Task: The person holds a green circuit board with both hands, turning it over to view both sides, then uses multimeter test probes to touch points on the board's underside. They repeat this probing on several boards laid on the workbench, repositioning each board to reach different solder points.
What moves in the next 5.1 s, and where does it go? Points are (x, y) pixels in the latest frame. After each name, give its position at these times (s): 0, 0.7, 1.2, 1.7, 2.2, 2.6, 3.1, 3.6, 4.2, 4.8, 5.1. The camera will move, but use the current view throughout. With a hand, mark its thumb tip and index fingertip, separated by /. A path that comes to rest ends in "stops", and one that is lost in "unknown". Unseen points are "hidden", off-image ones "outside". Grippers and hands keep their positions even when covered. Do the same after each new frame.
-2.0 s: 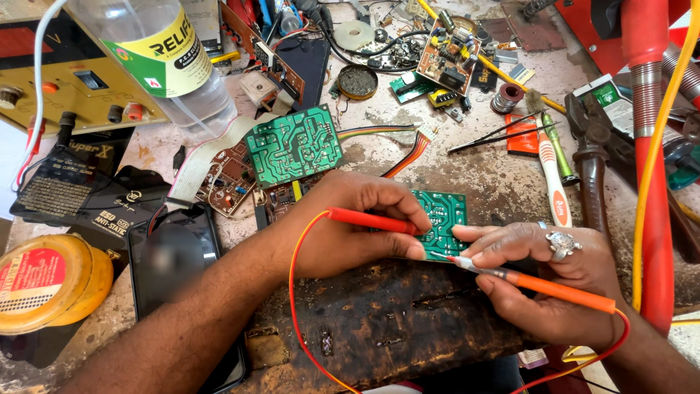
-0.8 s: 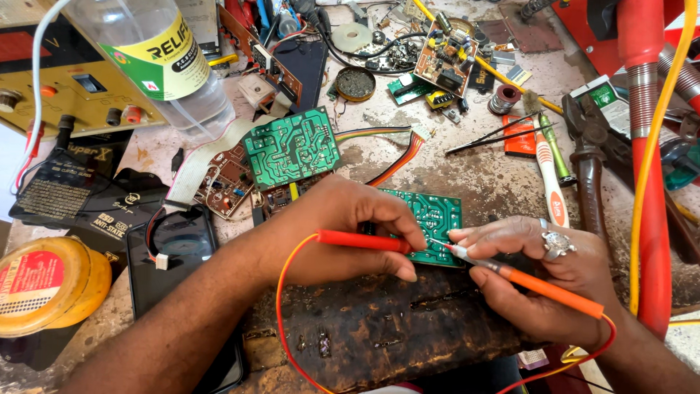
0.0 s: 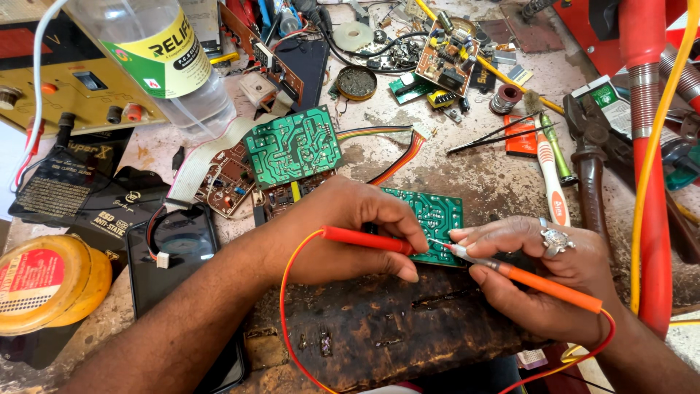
red test probe: (369, 241) (358, 217) (293, 153) (280, 133) (380, 194) (362, 144) (300, 139) (334, 143) (335, 144) (305, 168) (313, 180)
orange test probe: (527, 279) (533, 275) (512, 238) (559, 244) (642, 174) (578, 144) (512, 201) (502, 222) (516, 216) (483, 214) (494, 215)
teal-green circuit board with rainbow cable: (431, 223) (433, 226) (419, 225) (465, 248) (553, 135) (512, 118) stops
green circuit board with orange cable: (288, 196) (288, 196) (288, 196) (288, 196) (323, 186) (355, 178) (437, 190) (408, 209) (420, 220) (412, 200) (421, 197)
left hand: (410, 283)/(414, 257) (411, 258)/(411, 232) (348, 127)/(377, 139) (334, 98)/(348, 131) (381, 207)/(382, 178) (351, 150)/(346, 136) (364, 138)/(383, 156) (354, 159)/(361, 138) (366, 134)/(351, 174) (348, 136)/(366, 169) (385, 170)/(375, 190)
right hand: (479, 270)/(474, 252) (481, 269)/(478, 251) (450, 280)/(484, 215) (496, 295)/(521, 235) (554, 179)/(619, 138) (496, 166)/(563, 114) (446, 264)/(480, 187) (452, 238)/(474, 224) (484, 231)/(482, 224) (433, 257)/(462, 203) (444, 255)/(483, 201)

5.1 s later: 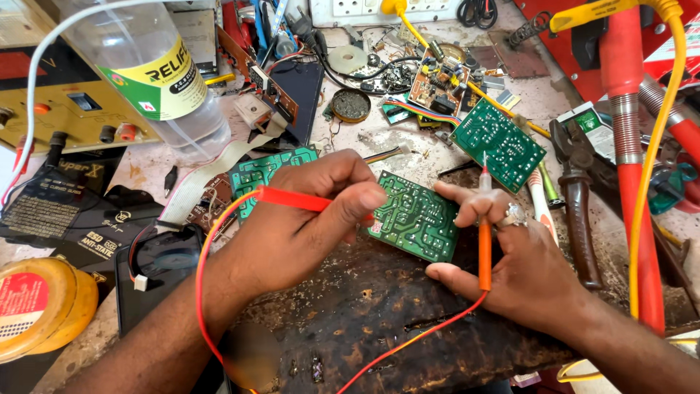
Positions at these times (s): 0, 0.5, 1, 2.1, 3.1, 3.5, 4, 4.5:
red test probe: (306, 201) (305, 199) (300, 196) (302, 199) (308, 201) (314, 205) (315, 205) (318, 210)
orange test probe: (485, 235) (482, 239) (492, 230) (565, 249) (515, 241) (547, 232) (547, 231) (555, 252)
green circuit board with orange cable: (413, 218) (414, 218) (413, 217) (415, 216) (431, 210) (449, 199) (448, 202) (454, 209)
left hand: (378, 193)/(368, 210) (375, 204)/(356, 218) (368, 192)/(356, 205) (372, 196)/(355, 208) (379, 199)/(370, 206) (383, 202)/(379, 208) (387, 203)/(381, 208) (379, 191)/(389, 180)
right hand: (436, 274)/(474, 222) (430, 276)/(467, 223) (431, 273)/(474, 213) (557, 234)/(522, 196) (479, 220)/(473, 214) (510, 194)/(480, 211) (509, 193)/(484, 220) (516, 210)/(492, 211)

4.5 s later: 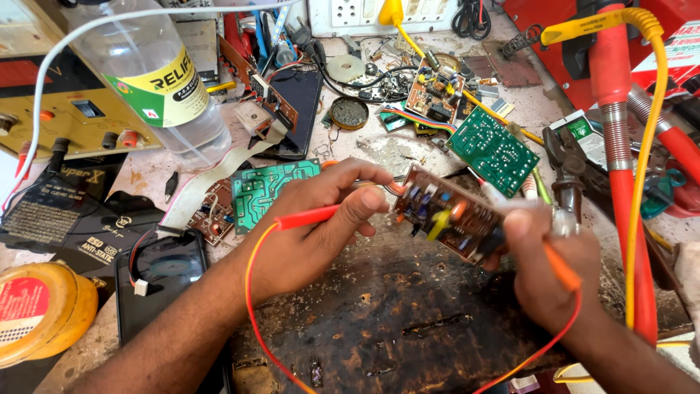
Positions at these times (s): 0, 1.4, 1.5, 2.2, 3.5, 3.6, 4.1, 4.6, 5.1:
red test probe: (317, 216) (328, 198) (334, 200) (376, 288) (324, 245) (323, 246) (358, 265) (265, 235) (267, 224)
orange test probe: (550, 256) (530, 162) (530, 158) (470, 180) (483, 193) (482, 191) (494, 189) (503, 183) (508, 180)
teal-green circuit board with rainbow cable: (493, 151) (491, 150) (493, 146) (415, 190) (417, 203) stops
green circuit board with orange cable: (451, 214) (416, 233) (416, 233) (424, 274) stops
left hand: (377, 197)/(387, 185) (366, 194)/(336, 215) (373, 201)/(350, 219) (353, 285)/(362, 273) (356, 192)/(349, 195) (355, 189)/(350, 186) (382, 234)/(359, 206) (354, 166)/(355, 207) (346, 157)/(345, 195)
right hand: (512, 215)/(488, 217) (487, 203)/(517, 158) (496, 197)/(525, 150) (441, 236)/(444, 184) (440, 237)/(460, 189) (441, 235)/(464, 188) (454, 220)/(468, 192) (466, 197)/(474, 180) (474, 186)/(472, 177)

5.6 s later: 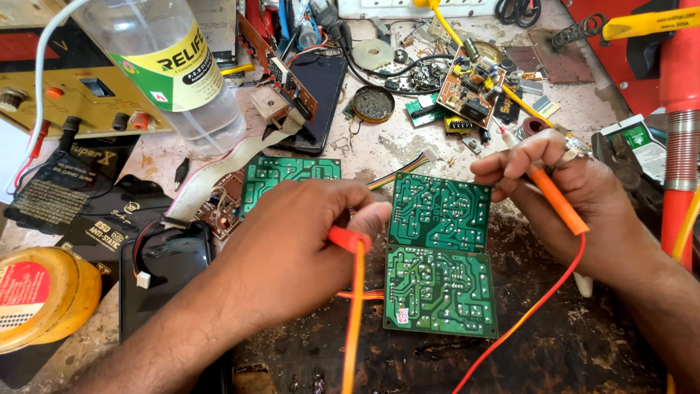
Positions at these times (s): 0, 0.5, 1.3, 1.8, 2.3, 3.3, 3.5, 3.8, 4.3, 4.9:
red test probe: (347, 239) (377, 264) (414, 315) (410, 308) (407, 295) (397, 279) (397, 281) (400, 284) stops
orange test probe: (548, 188) (552, 187) (544, 193) (541, 190) (528, 198) (589, 174) (595, 170) (601, 169) (608, 172) (608, 173)
teal-green circuit board with rainbow cable: (441, 212) (441, 213) (440, 215) (438, 213) (440, 214) (456, 197) (460, 195) stops
green circuit board with orange cable: (440, 292) (440, 292) (441, 295) (441, 293) (442, 295) (446, 271) stops
left hand: (383, 220)/(359, 232) (395, 256)/(367, 244) (400, 322)/(358, 299) (394, 323)/(356, 305) (416, 327)/(364, 299) (420, 297)/(386, 272) (414, 298)/(376, 270) stops
right hand: (509, 191)/(508, 177) (510, 189)/(505, 179) (500, 194)/(502, 181) (496, 199)/(499, 176) (474, 237)/(493, 196) (525, 176)/(546, 153) (532, 170)/(551, 149) (537, 169)/(560, 148) stops

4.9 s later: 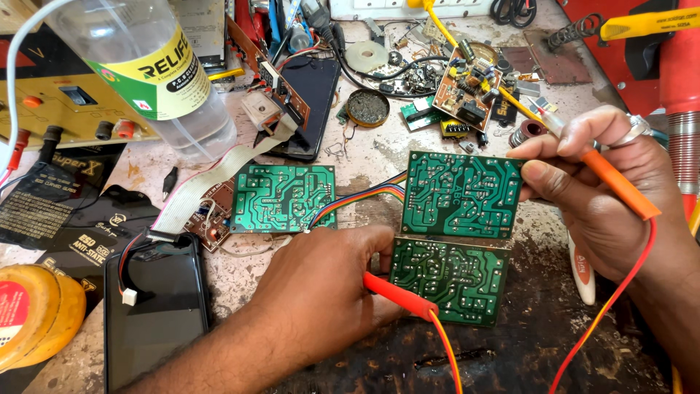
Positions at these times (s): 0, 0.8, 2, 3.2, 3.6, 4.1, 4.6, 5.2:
left hand: (415, 309)/(376, 277) (415, 308)/(374, 277) (415, 309)/(376, 278) (415, 308)/(377, 279) (416, 307)/(377, 279) (416, 305)/(380, 275) (417, 303)/(380, 273) (394, 303)/(377, 273)

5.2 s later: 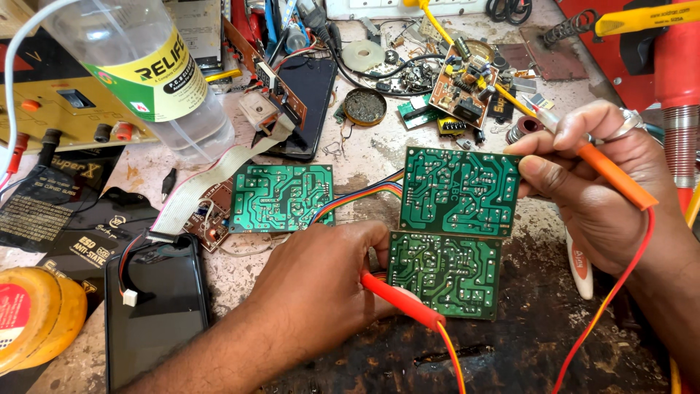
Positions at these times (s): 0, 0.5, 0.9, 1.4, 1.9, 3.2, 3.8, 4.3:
red test probe: (400, 300) (399, 304) (397, 320) (397, 321) (397, 320) (391, 314) (385, 304) (319, 259)
orange test probe: (604, 165) (604, 165) (604, 164) (604, 164) (604, 164) (568, 160) (542, 169) (555, 161)
teal-green circuit board with rainbow cable: (459, 192) (460, 190) (461, 190) (461, 190) (461, 189) (446, 188) (438, 186) (446, 190)
left hand: (393, 301)/(376, 272) (398, 302)/(379, 268) (399, 320)/(381, 263) (404, 324)/(381, 262) (408, 327)/(377, 264) (399, 320)/(375, 262) (399, 305)/(377, 240) (412, 232)/(379, 246)
right hand: (537, 166)/(561, 142) (537, 166)/(561, 142) (538, 164)/(561, 143) (538, 165)/(563, 147) (538, 164)/(561, 141) (511, 165)/(533, 143) (496, 177)/(506, 161) (507, 160)/(508, 144)

